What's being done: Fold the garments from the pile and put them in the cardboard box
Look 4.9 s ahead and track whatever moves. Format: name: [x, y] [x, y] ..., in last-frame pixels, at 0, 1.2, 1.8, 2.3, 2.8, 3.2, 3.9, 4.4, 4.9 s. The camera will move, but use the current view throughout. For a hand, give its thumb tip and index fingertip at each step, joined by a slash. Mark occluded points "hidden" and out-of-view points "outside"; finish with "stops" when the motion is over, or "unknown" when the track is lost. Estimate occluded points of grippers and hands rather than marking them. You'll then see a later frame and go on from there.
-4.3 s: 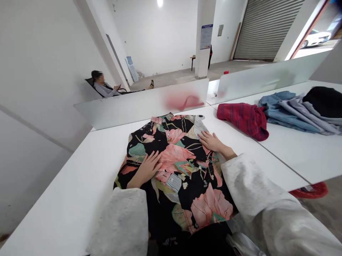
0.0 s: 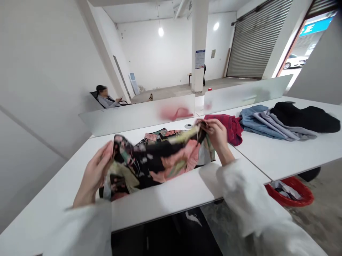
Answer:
black floral shirt: [160, 160] [170, 171] [172, 175] [169, 174] [168, 171] [165, 172] [169, 169] [169, 171] [165, 171]
left hand: [111, 153]/[109, 144] [147, 180]/[146, 170] [128, 164]/[126, 165] [121, 158]/[123, 159] [120, 164]/[116, 159] [177, 191]/[174, 176] [149, 198]/[146, 184] [114, 209]/[117, 201] [155, 197]/[151, 181]
right hand: [207, 124]/[202, 123] [192, 156]/[191, 148] [206, 144]/[210, 144] [210, 135]/[211, 136] [209, 138]/[210, 138] [212, 138]/[209, 135] [190, 186]/[186, 173] [225, 173]/[223, 162] [227, 187]/[220, 183]

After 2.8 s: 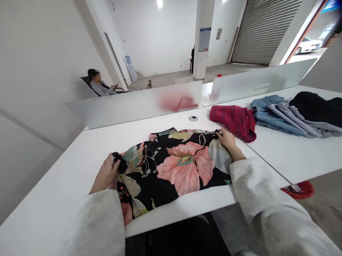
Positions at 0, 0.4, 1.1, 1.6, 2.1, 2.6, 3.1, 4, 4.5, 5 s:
black floral shirt: [171, 169] [169, 171] [173, 169] [173, 170] [170, 173] [168, 171] [183, 193] [151, 200] [154, 219] [158, 175]
left hand: [118, 163]/[113, 156] [183, 195]/[179, 177] [151, 202]/[147, 185] [113, 213]/[116, 203] [159, 204]/[154, 186] [196, 185]/[200, 175] [227, 223]/[227, 204] unknown
right hand: [217, 133]/[217, 132] [220, 133]/[217, 129] [197, 188]/[192, 173] [235, 173]/[233, 160] [242, 193]/[234, 188] [205, 206]/[197, 194] [261, 191]/[255, 189] outside/[120, 252] [170, 192]/[163, 176] [172, 158]/[168, 149]

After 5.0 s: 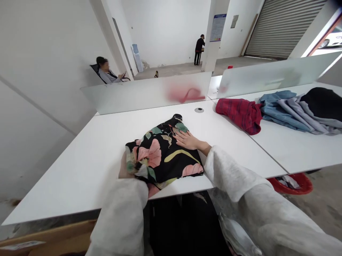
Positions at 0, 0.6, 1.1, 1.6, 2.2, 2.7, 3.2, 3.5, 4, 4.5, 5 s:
black floral shirt: [163, 156] [168, 155] [167, 160] [166, 160] [167, 159] [167, 160] [77, 188] outside outside outside outside
left hand: [141, 144]/[142, 145] [151, 172]/[147, 177] [132, 180]/[131, 191] [136, 155]/[136, 151] [148, 143]/[147, 140] [144, 145]/[140, 139] outside outside unknown
right hand: [177, 143]/[173, 136] [181, 140]/[177, 137] [190, 131]/[188, 128] [181, 126]/[180, 125] [173, 127]/[174, 122] [171, 126]/[169, 125] [111, 123]/[107, 113] [17, 172]/[8, 163] outside unknown

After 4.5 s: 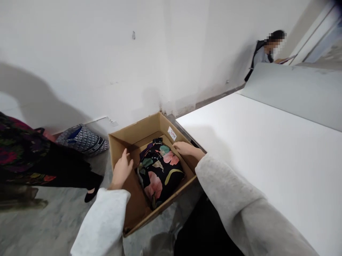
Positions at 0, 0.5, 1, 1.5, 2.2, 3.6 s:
red plaid shirt: hidden hidden hidden hidden outside [324, 177]
left hand: [132, 160]/[127, 149] [197, 186]/[194, 182] outside outside outside unknown

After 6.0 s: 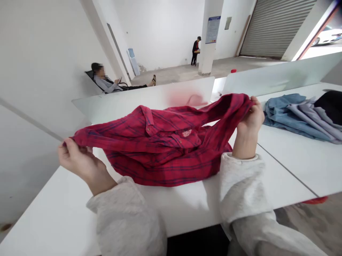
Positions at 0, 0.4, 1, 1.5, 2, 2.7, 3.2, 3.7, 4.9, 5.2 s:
red plaid shirt: [166, 146] [163, 157] [167, 160] [169, 160] [162, 151] [169, 162] [169, 165] [175, 164] stops
left hand: [75, 136]/[75, 143] [101, 127]/[102, 128] [114, 137]/[114, 133] [124, 139]/[124, 135] [104, 126]/[100, 126] [138, 131]/[139, 130] [137, 128]/[134, 130] [150, 123]/[145, 127] [162, 135]/[165, 133] [165, 133]/[164, 139]

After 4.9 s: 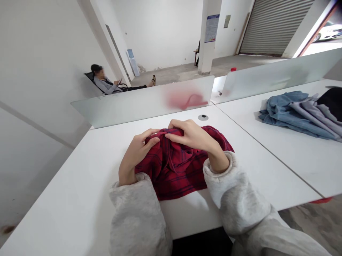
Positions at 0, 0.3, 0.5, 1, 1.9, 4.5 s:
red plaid shirt: [176, 166] [177, 166] [179, 168] [177, 167] [175, 167] [181, 178]
left hand: [161, 136]/[164, 134] [164, 134]/[163, 140] [168, 135]/[167, 142] [158, 136]/[154, 147] [160, 156]/[163, 142] [168, 176]/[165, 162]
right hand: [167, 135]/[170, 136] [167, 138]/[169, 137] [173, 140]/[172, 141] [175, 140]/[174, 142] [176, 147]/[172, 147] [179, 146]/[180, 136]

